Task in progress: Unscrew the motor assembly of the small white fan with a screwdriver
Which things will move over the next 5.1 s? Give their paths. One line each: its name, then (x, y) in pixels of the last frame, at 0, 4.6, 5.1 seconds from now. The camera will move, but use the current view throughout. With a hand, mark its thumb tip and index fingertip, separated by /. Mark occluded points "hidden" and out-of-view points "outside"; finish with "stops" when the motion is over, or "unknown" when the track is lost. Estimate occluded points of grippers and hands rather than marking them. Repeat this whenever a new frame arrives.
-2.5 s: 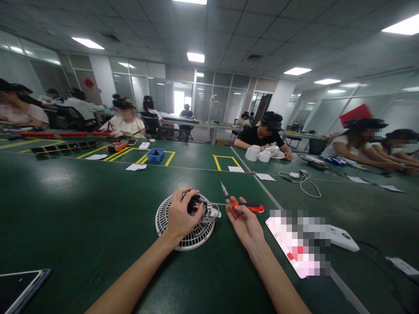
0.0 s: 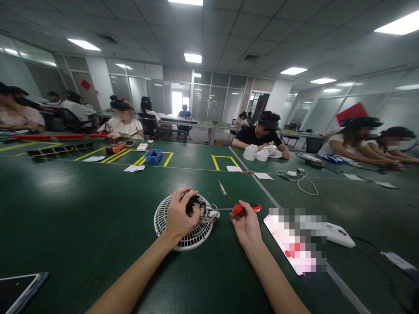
right hand: (239, 200)/(242, 205) (230, 210)/(233, 202) (230, 210)/(233, 203)

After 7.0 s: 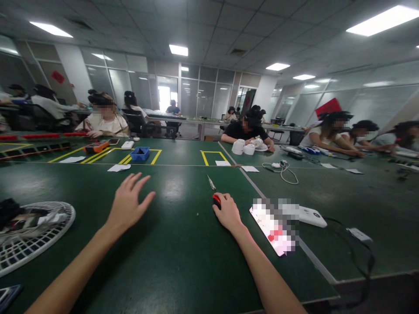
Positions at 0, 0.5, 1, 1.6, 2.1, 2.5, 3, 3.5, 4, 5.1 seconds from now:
white fan grille with motor assembly: (27, 230) (65, 223) (91, 218) (178, 206) (191, 208) (190, 205) stops
red and black screwdriver: (219, 203) (240, 224) (240, 224) (240, 224) (240, 224) (240, 224) (240, 224) (240, 224) (217, 197) (217, 204)
small metal screw: (198, 214) (198, 214) hidden hidden hidden hidden (198, 202) (196, 202) (196, 204) (191, 204)
right hand: (215, 204)/(214, 194) (210, 199)/(207, 199) (196, 216)/(192, 211) (211, 205)/(205, 202) (216, 194)/(220, 183) (208, 197)/(212, 194) (199, 204)/(199, 203) (198, 204)/(198, 201) (220, 191)/(221, 189) (221, 190)/(226, 188)

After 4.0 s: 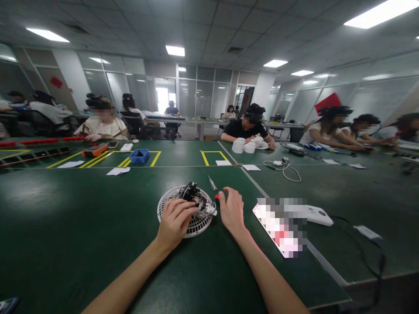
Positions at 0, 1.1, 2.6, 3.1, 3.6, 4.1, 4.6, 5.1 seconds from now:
white fan grille with motor assembly: (188, 208) (188, 208) (188, 208) (188, 208) (188, 211) (182, 214) (179, 216) (178, 215)
red and black screwdriver: (218, 198) (219, 206) (221, 198) (220, 196) (226, 195) (232, 196) (227, 197) (227, 198)
small metal screw: (197, 207) (192, 207) (187, 202) (187, 203) hidden hidden hidden hidden
left hand: (190, 211)/(197, 209) (189, 210)/(192, 207) (185, 205)/(185, 201) (184, 205)/(186, 202) (187, 204)/(185, 190) (189, 200)/(178, 188) (187, 201)/(183, 185) (187, 200)/(186, 183)
right hand: (221, 192)/(222, 190) (222, 191)/(227, 189) (229, 188)/(235, 191) (227, 187)/(234, 190) (232, 190)/(239, 190) (237, 187)/(247, 191) (230, 186)/(243, 194) (236, 194)/(240, 196)

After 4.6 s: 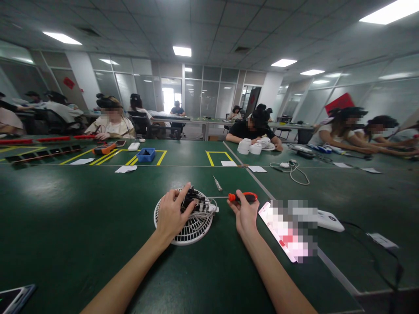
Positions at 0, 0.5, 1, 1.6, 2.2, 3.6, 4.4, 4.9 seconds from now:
right hand: (236, 187)/(249, 196) (242, 196)/(246, 198) (241, 190)/(244, 197) (235, 191)/(242, 199) (234, 191)/(240, 197) (232, 196)/(236, 199) (234, 197)/(233, 194) (231, 194)/(228, 195)

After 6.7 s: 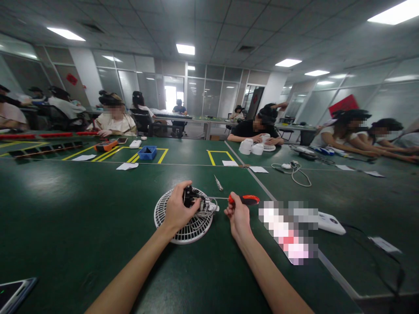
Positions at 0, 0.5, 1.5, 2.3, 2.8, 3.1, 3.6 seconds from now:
right hand: (230, 191)/(231, 202) (240, 188)/(239, 199) (230, 189)/(231, 202) (227, 190)/(229, 196) (228, 193)/(231, 194) (227, 189)/(228, 197) (225, 193)/(229, 193)

